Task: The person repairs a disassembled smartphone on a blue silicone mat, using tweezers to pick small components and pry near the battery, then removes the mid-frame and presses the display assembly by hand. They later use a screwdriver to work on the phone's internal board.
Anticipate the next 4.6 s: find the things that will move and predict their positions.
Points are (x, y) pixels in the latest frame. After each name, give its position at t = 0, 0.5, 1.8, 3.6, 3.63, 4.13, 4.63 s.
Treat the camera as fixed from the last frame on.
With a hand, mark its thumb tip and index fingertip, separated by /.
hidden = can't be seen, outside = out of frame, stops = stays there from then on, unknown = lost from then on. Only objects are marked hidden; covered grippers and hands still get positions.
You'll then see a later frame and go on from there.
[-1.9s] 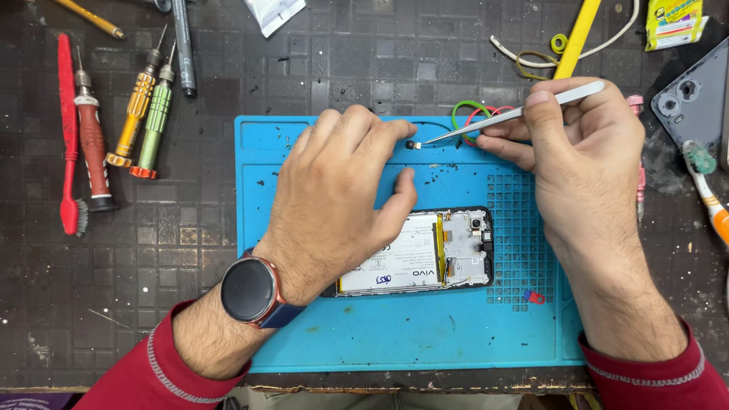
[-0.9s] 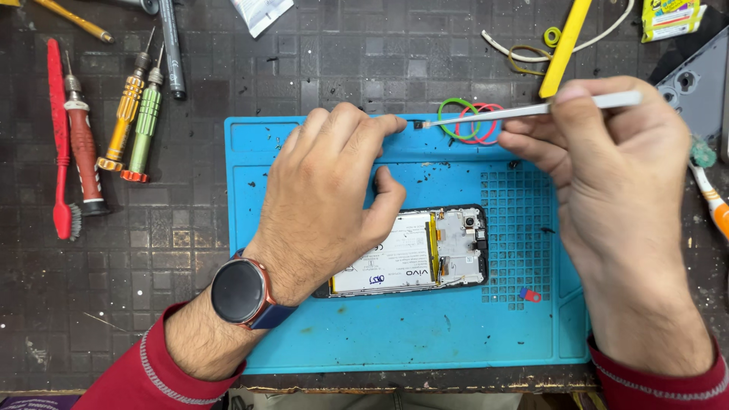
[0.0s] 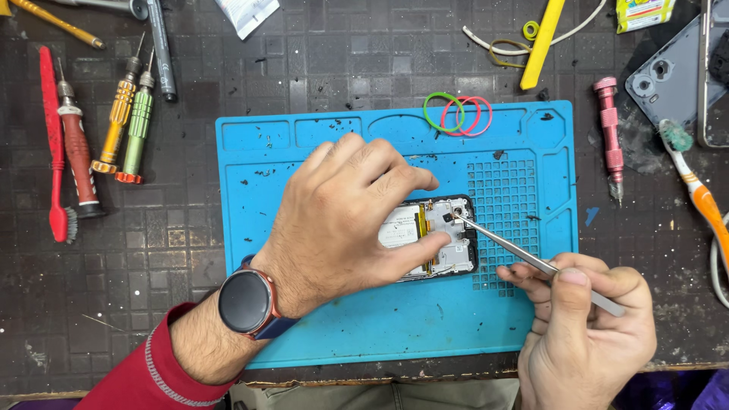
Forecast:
silver tweezers: (540, 264) (533, 265) (533, 240) (531, 246) stops
left hand: (438, 234)/(423, 190) (432, 216)/(419, 187) (402, 228)/(415, 200) unknown
right hand: (570, 267)/(580, 277) (564, 265)/(571, 276) (561, 231)/(564, 238) (561, 236)/(569, 249) (560, 237)/(568, 248) (557, 234)/(565, 244) (555, 235)/(563, 245)

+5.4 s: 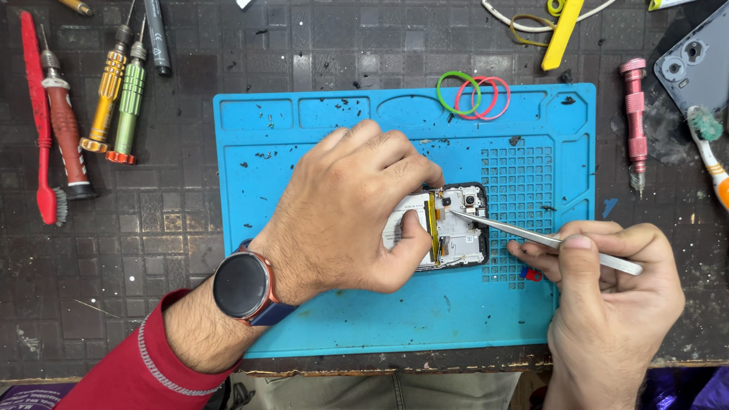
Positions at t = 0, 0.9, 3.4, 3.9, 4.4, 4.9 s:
silver tweezers: (546, 240) (548, 234) (551, 238) outside outside outside
right hand: (580, 229)/(590, 240) (580, 224)/(593, 237) (586, 230)/(602, 245) outside outside/(711, 7) (688, 0)/outside

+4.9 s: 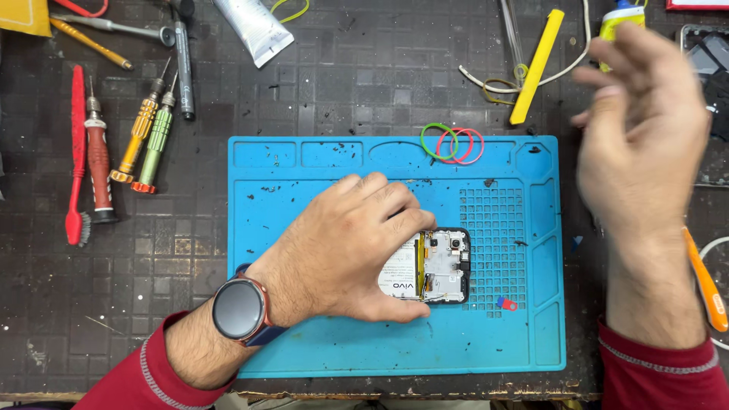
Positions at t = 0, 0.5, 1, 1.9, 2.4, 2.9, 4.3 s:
phone mid-frame: (706, 74) (702, 93) (697, 94) (600, 98) (527, 100) (416, 162) (436, 196)
thin black strip: hidden hidden hidden hidden (457, 81) (407, 127) (474, 172)
left hand: (421, 314)/(422, 227) (423, 318)/(429, 213) (423, 318)/(428, 212) (423, 319)/(428, 213) (440, 312)/(419, 202) (398, 196)/(399, 184) (399, 200)/(410, 216)
right hand: (619, 76)/(625, 41) (679, 74)/(649, 84) (639, 64)/(611, 66) (642, 95)/(669, 71) (542, 172)/(596, 89) (427, 238)/(483, 134) (509, 206)/(502, 172)

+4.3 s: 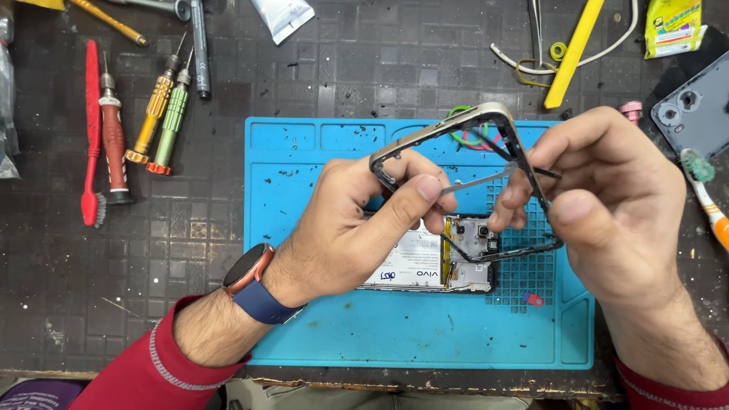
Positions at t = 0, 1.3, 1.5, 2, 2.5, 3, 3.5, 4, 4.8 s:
phone mid-frame: (473, 182) (379, 65) (367, 66) (358, 70) (349, 70) (363, 74) stops
thin black strip: (513, 157) (613, 106) (515, 166) (420, 268) (450, 256) (445, 247) (476, 223) (471, 184) (474, 159)
left hand: (429, 186)/(439, 204) (350, 97)/(376, 97) (369, 111)/(376, 90) (363, 118)/(314, 81) (364, 125)/(243, 67) (370, 158)/(312, 77) (445, 230)/(453, 216) (437, 193)/(422, 189) (420, 168)/(411, 160)
right hand: (554, 195)/(543, 158) (617, 127)/(625, 126) (537, 172)/(559, 164) (469, 264)/(455, 264) (497, 244)/(481, 244) (488, 243)/(480, 223) (513, 215)/(513, 201) (516, 178)/(518, 161) (531, 149)/(532, 132)

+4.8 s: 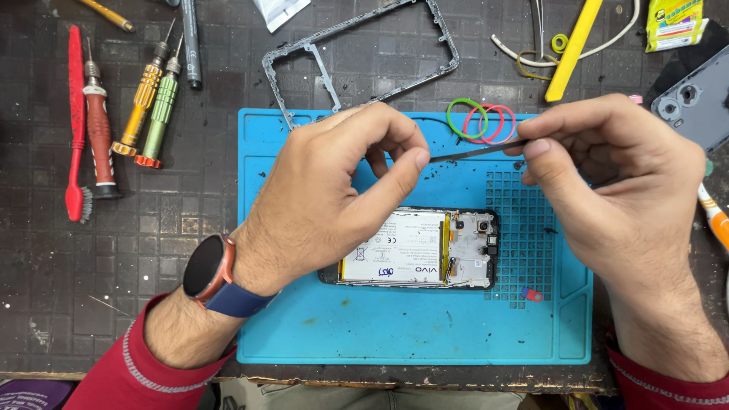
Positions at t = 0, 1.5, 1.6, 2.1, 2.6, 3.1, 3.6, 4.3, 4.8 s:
thin black strip: (476, 153) (535, 114) (544, 108) (649, 63) (626, 69) (621, 74) (686, 30) (614, 60) (616, 64)
left hand: (422, 161)/(412, 153) (404, 294)/(401, 214) (409, 294)/(403, 217) (405, 299)/(400, 221) (410, 302)/(413, 202) (411, 302)/(436, 139) (410, 299)/(439, 156) (411, 302)/(431, 177) (409, 304)/(435, 176)
right hand: (534, 142)/(534, 125) (580, 113)/(589, 100) (590, 105)/(600, 89) (697, 111)/(687, 87) (689, 103)/(675, 91) (684, 100)/(672, 90) (706, 109)/(685, 100) (662, 69)/(669, 51) (725, 69)/(723, 58)

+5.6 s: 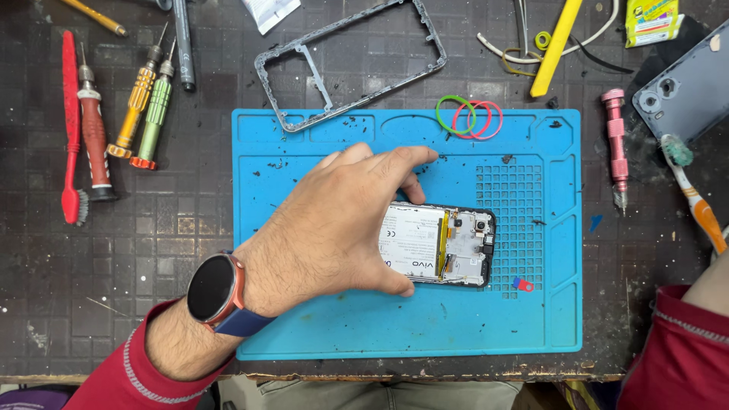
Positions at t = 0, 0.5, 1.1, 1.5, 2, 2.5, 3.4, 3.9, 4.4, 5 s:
black plastic motherboard cover: (691, 91) (629, 112) (546, 140) (474, 211) (471, 229) (473, 244) (472, 239) stops
left hand: (404, 293)/(431, 159) (406, 291)/(433, 161) (426, 300)/(437, 163) (459, 233)/(433, 197) (446, 223)/(426, 228) (454, 247)/(427, 237) (449, 237)/(421, 226) (448, 235)/(422, 222) (450, 259)/(452, 247) (453, 254)/(462, 239)
right hand: (711, 67)/(708, 58) (688, 81)/(680, 75) (560, 135)/(551, 90) (502, 215)/(491, 161) (475, 273)/(485, 175) (481, 293)/(493, 210) (475, 287)/(493, 204) (475, 276)/(495, 208) (482, 276)/(496, 206) (475, 271)/(492, 214)

